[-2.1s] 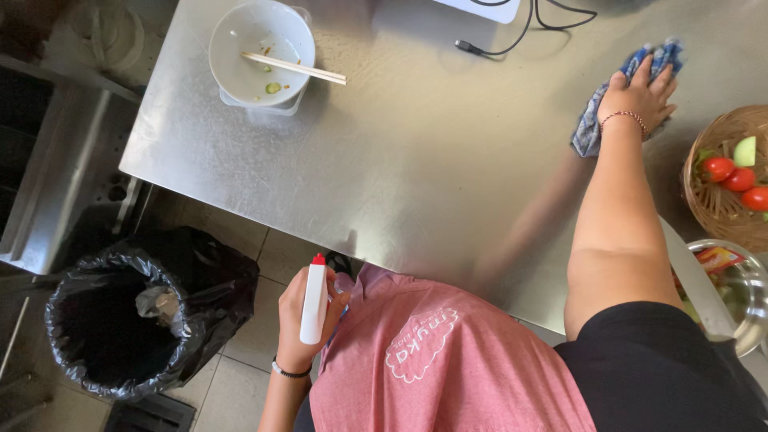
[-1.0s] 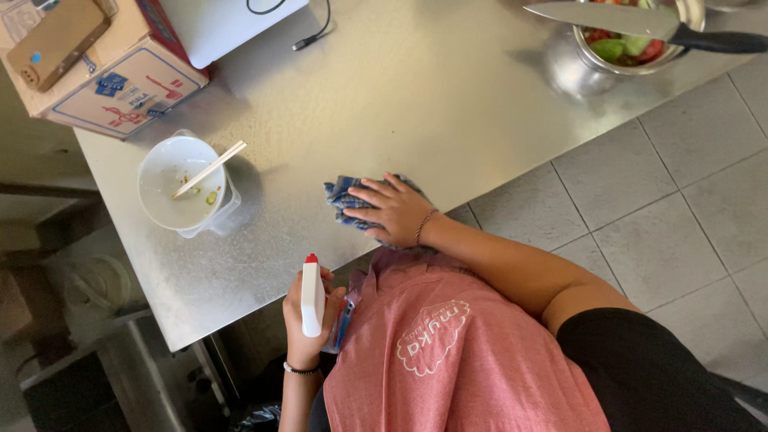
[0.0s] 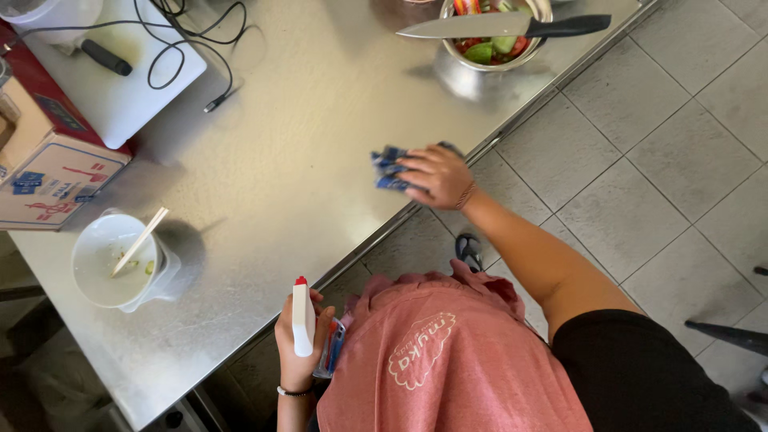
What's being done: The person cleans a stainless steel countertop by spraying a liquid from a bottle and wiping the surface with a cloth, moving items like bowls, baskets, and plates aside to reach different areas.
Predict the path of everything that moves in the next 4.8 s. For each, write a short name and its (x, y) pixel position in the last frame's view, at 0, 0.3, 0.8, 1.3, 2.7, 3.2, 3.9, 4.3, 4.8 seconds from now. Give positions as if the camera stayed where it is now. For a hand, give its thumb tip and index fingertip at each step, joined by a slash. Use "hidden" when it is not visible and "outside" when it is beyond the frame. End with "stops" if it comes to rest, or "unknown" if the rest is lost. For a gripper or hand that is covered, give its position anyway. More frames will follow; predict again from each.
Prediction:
white spray bottle with red nozzle: (310, 324) (384, 297) (434, 299) (425, 308) (113, 393) (94, 388) (123, 313) (203, 311) (354, 301)
blue and grey checked cloth: (406, 168) (556, 113) (565, 126) (448, 249) (298, 163) (216, 114) (265, 172) (347, 172) (460, 337)
left hand: (330, 309)/(319, 299) (389, 292)/(377, 281) (435, 292)/(420, 277) (436, 290)/(421, 264) (210, 338)/(182, 322) (199, 368)/(170, 353) (191, 300)/(161, 281) (228, 288)/(198, 274) (353, 270)/(316, 248)
right hand: (403, 185)/(401, 176) (554, 111)/(555, 96) (546, 130)/(546, 122) (457, 246)/(450, 240) (334, 132)/(325, 98) (265, 112)/(256, 92) (288, 196)/(276, 165) (379, 209)/(366, 173) (619, 163)/(630, 113)

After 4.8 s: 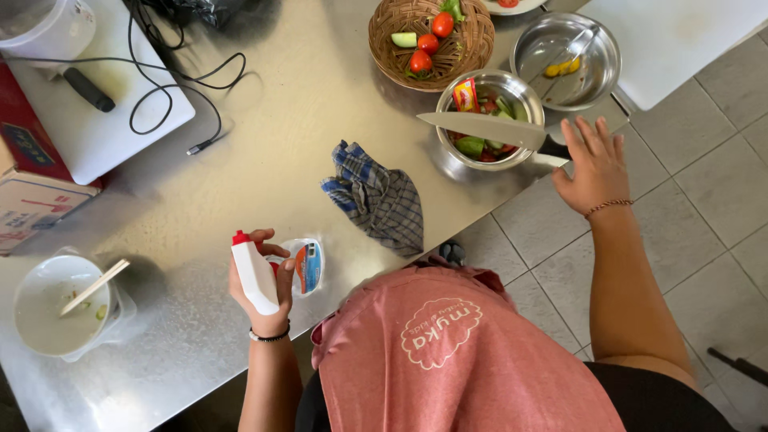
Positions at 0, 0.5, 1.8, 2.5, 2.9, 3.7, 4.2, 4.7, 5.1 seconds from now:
white spray bottle with red nozzle: (276, 270) (224, 331) (295, 424) (295, 424) (295, 424) (295, 424) (295, 424) (218, 350) (198, 384)
blue and grey checked cloth: (377, 199) (377, 199) (377, 199) (377, 199) (377, 199) (377, 199) (447, 233) (391, 225) (373, 259)
black-handled kitchen knife: (510, 132) (490, 174) (566, 102) stops
steel bowl of vegetable scraps: (488, 119) (488, 119) (488, 119) (505, 199) (415, 156) (136, 313) (36, 319) stops
wicker basket with tomatoes: (431, 41) (431, 41) (431, 41) (431, 41) (431, 41) (431, 41) (431, 41) (431, 41) (391, 117)
left hand: (294, 256)/(257, 231) (260, 347)/(137, 333) (464, 301)/(429, 264) (420, 352)/(406, 337) (256, 426)/(245, 416) outside (254, 401)/(203, 331) (293, 329)/(218, 275) (247, 340)/(201, 323)
right hand: (557, 169)/(565, 123) (536, 203)/(539, 182) (540, 234)/(539, 223) (542, 215)/(522, 208) (457, 177)/(439, 170) (194, 281)/(201, 279) (427, 209)/(437, 175) (372, 241)/(362, 200) (463, 144)/(460, 139)

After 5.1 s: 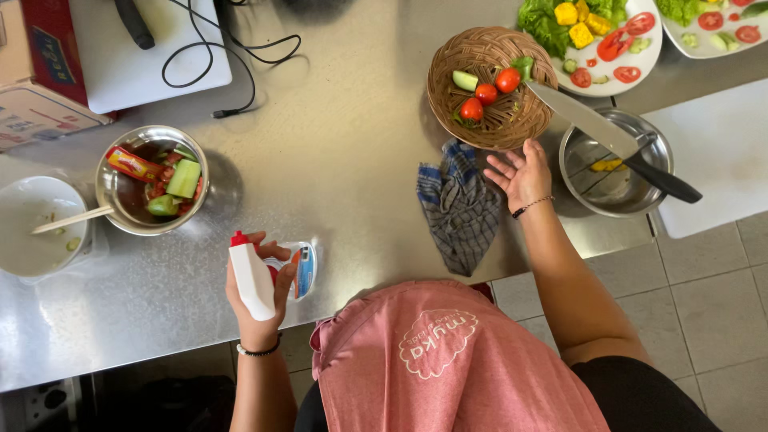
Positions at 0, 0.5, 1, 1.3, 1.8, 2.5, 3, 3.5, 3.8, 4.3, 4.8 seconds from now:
white spray bottle with red nozzle: (271, 274) (239, 347) (207, 407) (248, 358) (341, 269) (279, 281) (245, 286) (242, 269) (238, 265) (233, 262) (243, 261)
blue and grey checked cloth: (460, 209) (460, 209) (460, 209) (434, 199) (482, 207) (365, 238) (345, 118) (381, 20) (317, 44) (307, 126) (360, 106)
wicker basket with tomatoes: (492, 89) (395, 105) (243, 196) (223, 177) stops
left hand: (295, 262)/(262, 234) (269, 318)/(231, 304) (257, 371)/(218, 342) (305, 337)/(282, 295) (381, 256)/(366, 237) (330, 276)/(312, 261) (289, 284)/(266, 270) (283, 275)/(260, 261) (276, 273)/(254, 259) (270, 273)/(246, 259) (265, 268)/(246, 250)
right hand: (531, 143)/(528, 139) (437, 144)/(434, 137) (304, 209)/(305, 200) (394, 222)/(396, 189) (453, 231)/(462, 198) (360, 283)/(345, 240) (335, 159)/(329, 121) (368, 40)/(376, 9) (329, 83)/(307, 67) (317, 168)/(292, 151) (339, 158)/(331, 130)

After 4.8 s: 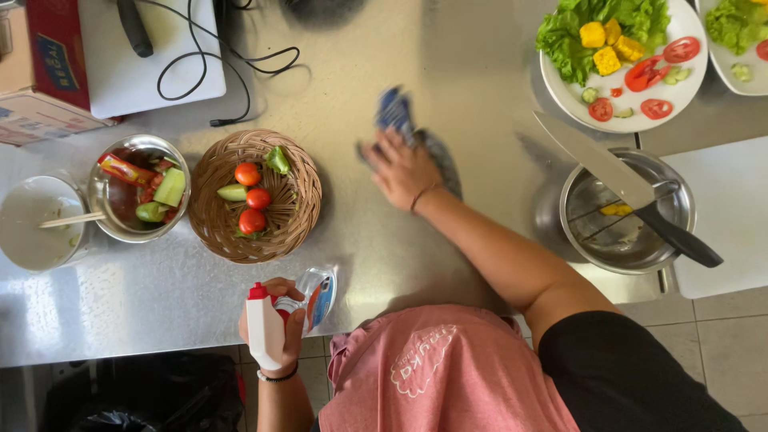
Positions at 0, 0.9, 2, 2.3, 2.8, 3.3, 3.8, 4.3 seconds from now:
white spray bottle with red nozzle: (284, 317) (327, 324) (375, 304) (399, 293) (390, 304) (383, 308) (386, 300) (374, 348)
blue and grey checked cloth: (410, 142) (431, 63) (630, 226) (561, 235) (578, 197) (566, 157) (634, 218) (661, 265)
left hand: (302, 305)/(283, 286) (350, 311)/(328, 295) (390, 295)/(379, 273) (416, 280)/(403, 258) (412, 292)/(397, 271) (411, 296)/(391, 275) (416, 290)/(397, 269) (386, 333)/(366, 310)
right hand: (377, 178)/(370, 147) (396, 72)/(398, 37) (578, 228)/(579, 204) (512, 242)/(504, 214) (519, 191)/(532, 164) (503, 148)/(517, 119) (568, 200)/(571, 173) (578, 255)/(576, 232)

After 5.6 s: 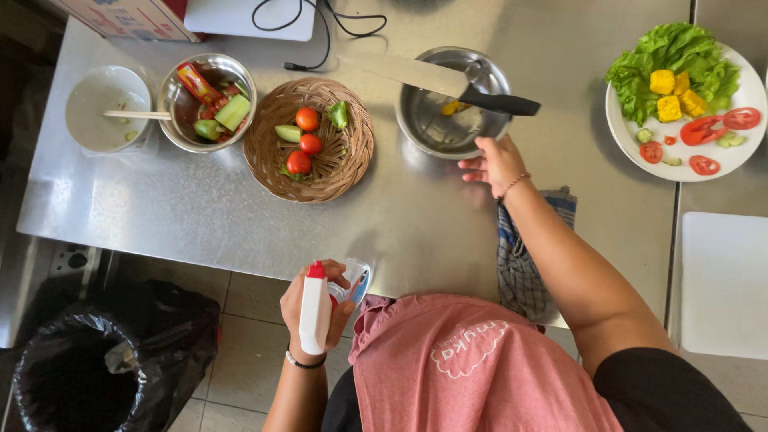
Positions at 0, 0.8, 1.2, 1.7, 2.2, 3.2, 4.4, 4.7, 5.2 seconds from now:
white spray bottle with red nozzle: (328, 300) (331, 250) (442, 227) (413, 214) (340, 234) (343, 263) (271, 345) (264, 360) (246, 368)
blue and grey checked cloth: (528, 262) (521, 211) (609, 253) (508, 216) (500, 182) (510, 244) (477, 205) (511, 173) (345, 257)
black-handled kitchen knife: (442, 82) (348, 30) stops
steel bowl with tongs and corn: (454, 103) (366, 54) stops
left hand: (355, 297)/(337, 270) (359, 260)/(359, 220) (475, 238)/(463, 221) (444, 231)/(447, 198) (364, 229)/(356, 196) (369, 256)/(351, 225) (288, 334)/(268, 307) (286, 346)/(263, 320) (269, 352)/(243, 331)
right hand: (479, 140)/(478, 139) (462, 238)/(481, 203) (556, 257)/(573, 234) (450, 250)/(449, 208) (439, 205)/(448, 164) (453, 272)/(469, 225) (447, 206)/(462, 172) (488, 150)/(504, 123) (361, 271)/(339, 242)

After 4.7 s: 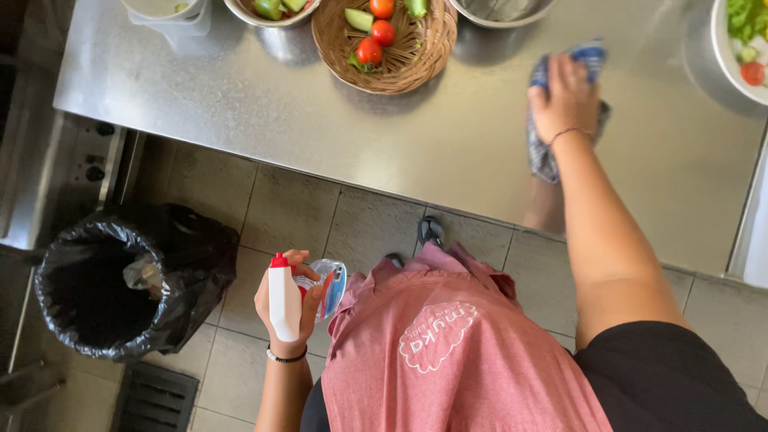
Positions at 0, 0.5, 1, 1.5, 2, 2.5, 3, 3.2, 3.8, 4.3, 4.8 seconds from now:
white spray bottle with red nozzle: (300, 294) (281, 301) (200, 313) (137, 323) (197, 278) (360, 269) (440, 255) (437, 239) (384, 190) (379, 213) (427, 240)
blue and grey checked cloth: (566, 108) (396, 188) (271, 217) (107, 182) (410, 236) (569, 200) (549, 178) (608, 176) (574, 109) (552, 196) (552, 196)
round white salad plate: (744, 48) (744, 48) (744, 48) (744, 48) (744, 48) (744, 48) (744, 48) (744, 48) (744, 48) (744, 48) (661, 32)
left hand: (321, 282)/(297, 255) (304, 287)/(276, 266) (223, 293)/(198, 278) (163, 309)/(141, 290) (225, 275)/(213, 246) (385, 269)/(384, 239) (467, 266)/(474, 232) (463, 250)/(472, 214) (412, 207)/(413, 164) (404, 209)/(391, 169) (452, 231)/(430, 199)
right hand: (534, 87)/(556, 56) (393, 214)/(370, 183) (307, 249)/(285, 215) (148, 210)/(118, 181) (409, 229)/(423, 193) (528, 196)/(542, 164) (487, 190)/(499, 154) (556, 164)/(574, 132) (532, 112)/(544, 77) (627, 138)/(641, 117) (662, 100)/(638, 103)

